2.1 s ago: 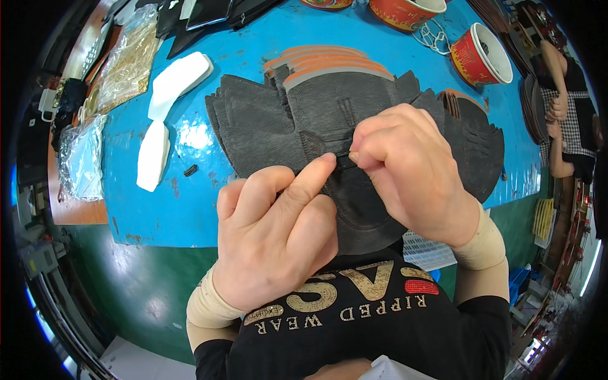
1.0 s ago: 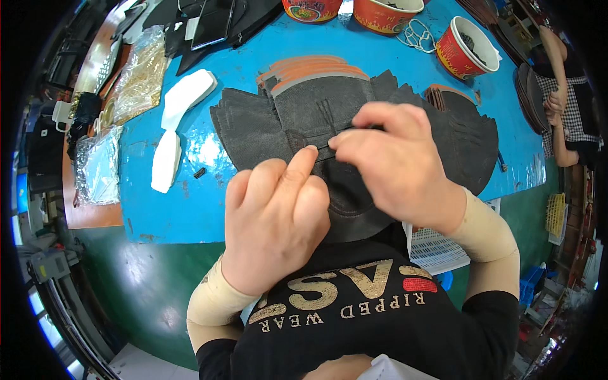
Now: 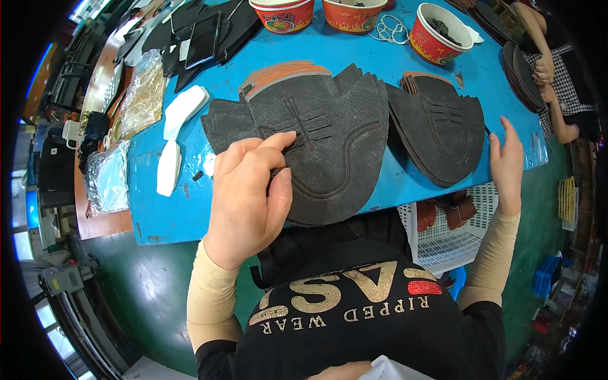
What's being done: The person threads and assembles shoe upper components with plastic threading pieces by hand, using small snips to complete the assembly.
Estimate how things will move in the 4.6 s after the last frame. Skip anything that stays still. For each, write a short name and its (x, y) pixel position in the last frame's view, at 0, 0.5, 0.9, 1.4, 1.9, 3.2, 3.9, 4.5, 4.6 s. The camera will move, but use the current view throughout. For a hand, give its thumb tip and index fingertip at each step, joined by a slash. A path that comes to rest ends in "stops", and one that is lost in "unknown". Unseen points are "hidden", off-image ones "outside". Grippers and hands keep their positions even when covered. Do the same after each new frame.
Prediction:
blue-handled thread snips: (488, 131) (498, 123) (483, 114) (341, 124) (334, 123) (321, 111) (506, 132) (361, 112) (314, 115)
left hand: (279, 175)/(286, 166) (302, 171)/(309, 157) (300, 169)/(306, 157) (316, 177)/(315, 168) (316, 178)/(317, 170) (318, 173)/(321, 162) (264, 179)/(266, 167) (278, 179)/(278, 174) (282, 180)/(282, 176)
right hand: (493, 134)/(499, 121) (499, 133)/(500, 127) (499, 128)/(489, 106) (376, 139)/(375, 174) (370, 142)/(371, 175) (339, 123)/(340, 98) (500, 132)/(506, 130) (360, 107)/(353, 94) (323, 119)/(318, 102)

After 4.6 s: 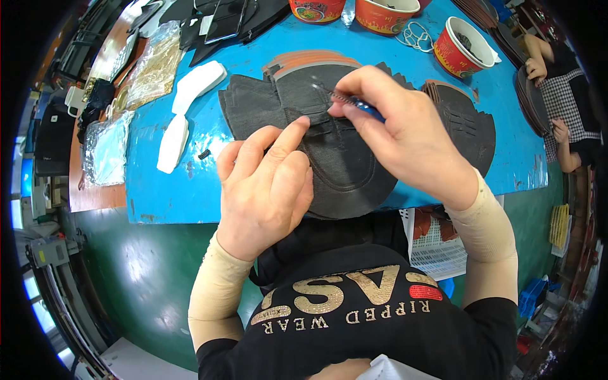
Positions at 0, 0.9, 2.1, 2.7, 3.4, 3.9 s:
blue-handled thread snips: (355, 103) (337, 101) (371, 109) (509, 146) (498, 158) (498, 158)
bunch of black plastic threading pieces: hidden hidden hidden (269, 198) (302, 196) (324, 201)
left hand: (298, 169)/(300, 164) (307, 168)/(312, 159) (307, 167)/(313, 163) (259, 210)/(267, 170) (303, 214)/(306, 175) (324, 214)/(321, 184)
right hand: (350, 111)/(348, 93) (335, 114)/(337, 93) (354, 122)/(372, 104) (499, 140)/(510, 135) (323, 208)/(325, 196) (326, 204)/(338, 186)

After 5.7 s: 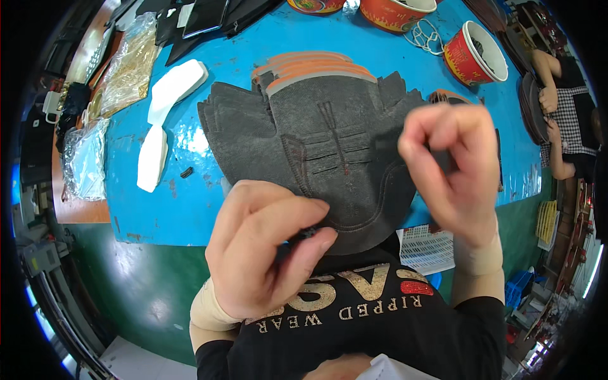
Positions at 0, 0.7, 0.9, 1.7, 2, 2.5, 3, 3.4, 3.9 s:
bunch of black plastic threading pieces: (308, 233) hidden hidden hidden hidden hidden (329, 273) (333, 275) hidden
thin black plastic strip: (400, 144) (350, 137) (351, 138) (358, 136) (357, 135) stops
left hand: (329, 239)/(319, 216) (324, 222)/(333, 211) (323, 205)/(334, 193) (327, 184)/(348, 171) (331, 180)/(349, 168) (339, 242)/(357, 221) (328, 281)/(331, 261) (325, 273)/(343, 261) (278, 207)/(285, 200)
right hand: (402, 157)/(433, 147) (375, 136)/(387, 138) (374, 136)/(387, 133) (392, 141)/(399, 129) (382, 157)/(376, 144) (418, 203)/(442, 180) (331, 269)/(349, 251) (346, 280)/(365, 245) (346, 139)/(355, 124)

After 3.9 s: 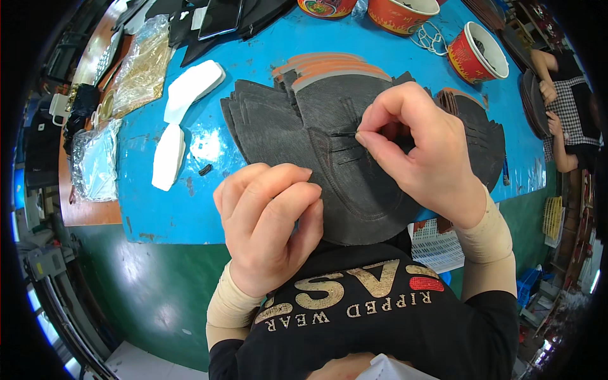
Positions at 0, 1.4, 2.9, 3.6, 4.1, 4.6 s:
blue-handled thread snips: (505, 171) hidden (388, 165) (380, 166) (478, 135) (372, 71)
left hand: (302, 199)/(312, 189) (323, 177)/(333, 164) (324, 173)/(335, 155) (323, 178)/(335, 158) (320, 174)/(331, 163) (312, 174)/(325, 164)
right hand: (367, 132)/(375, 118) (450, 117)/(463, 112) (401, 166)/(393, 208) (388, 169)/(379, 211) (471, 140)/(440, 162) (364, 115)/(383, 86)

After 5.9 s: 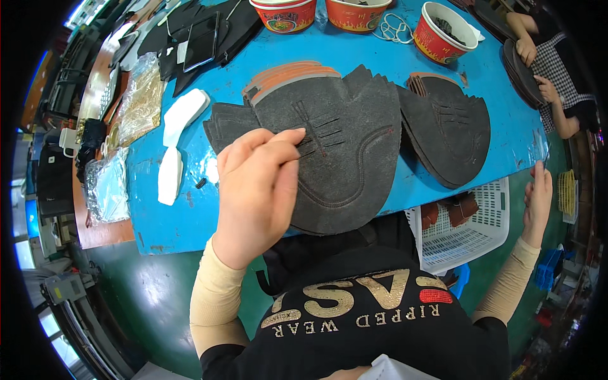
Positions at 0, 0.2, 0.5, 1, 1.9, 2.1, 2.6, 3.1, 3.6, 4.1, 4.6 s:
blue-handled thread snips: (540, 152) (519, 147) (404, 139) (373, 135) (392, 130) (404, 85) (470, 94) (527, 152) (471, 221) (451, 219) (458, 220)
left hand: (288, 161)/(297, 150) (281, 158)/(287, 148) (309, 155)/(321, 144) (314, 159)/(324, 145) (317, 157)/(327, 144) (315, 158)/(326, 147) (310, 133)/(319, 124) (316, 118)/(323, 113) (315, 113)/(321, 109) (335, 165)/(346, 152) (336, 175)/(348, 163)
right hand: (535, 162)/(530, 166) (527, 144)/(508, 145) (416, 126)/(404, 166) (386, 134)/(390, 176) (400, 119)/(390, 149) (385, 94)/(379, 93) (437, 80)/(434, 79) (518, 152)/(517, 154) (462, 216)/(459, 213) (439, 221)/(439, 218) (442, 216)/(445, 217)

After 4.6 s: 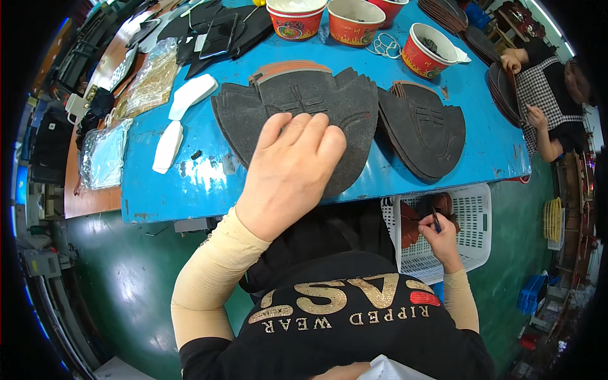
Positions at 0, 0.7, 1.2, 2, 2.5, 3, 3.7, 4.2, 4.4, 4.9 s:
blue-handled thread snips: (436, 221) (479, 138) (474, 146) (469, 150) stops
left hand: (317, 152)/(328, 140) (280, 157)/(283, 145) (279, 130)/(287, 120) (270, 128)/(279, 119) (295, 136)/(305, 126) (303, 142)/(308, 137) (282, 167)/(279, 162) (252, 178)/(246, 173) (260, 182)/(253, 177) (271, 176)/(265, 176)
right hand: (421, 221)/(424, 223) (477, 141)/(483, 136) (468, 140)/(471, 140) (476, 141)/(482, 143) (473, 143)/(478, 145) (480, 148)/(483, 145) (399, 212)/(405, 196) (406, 198)/(409, 191) (405, 156)/(409, 150) (366, 154)/(386, 120)

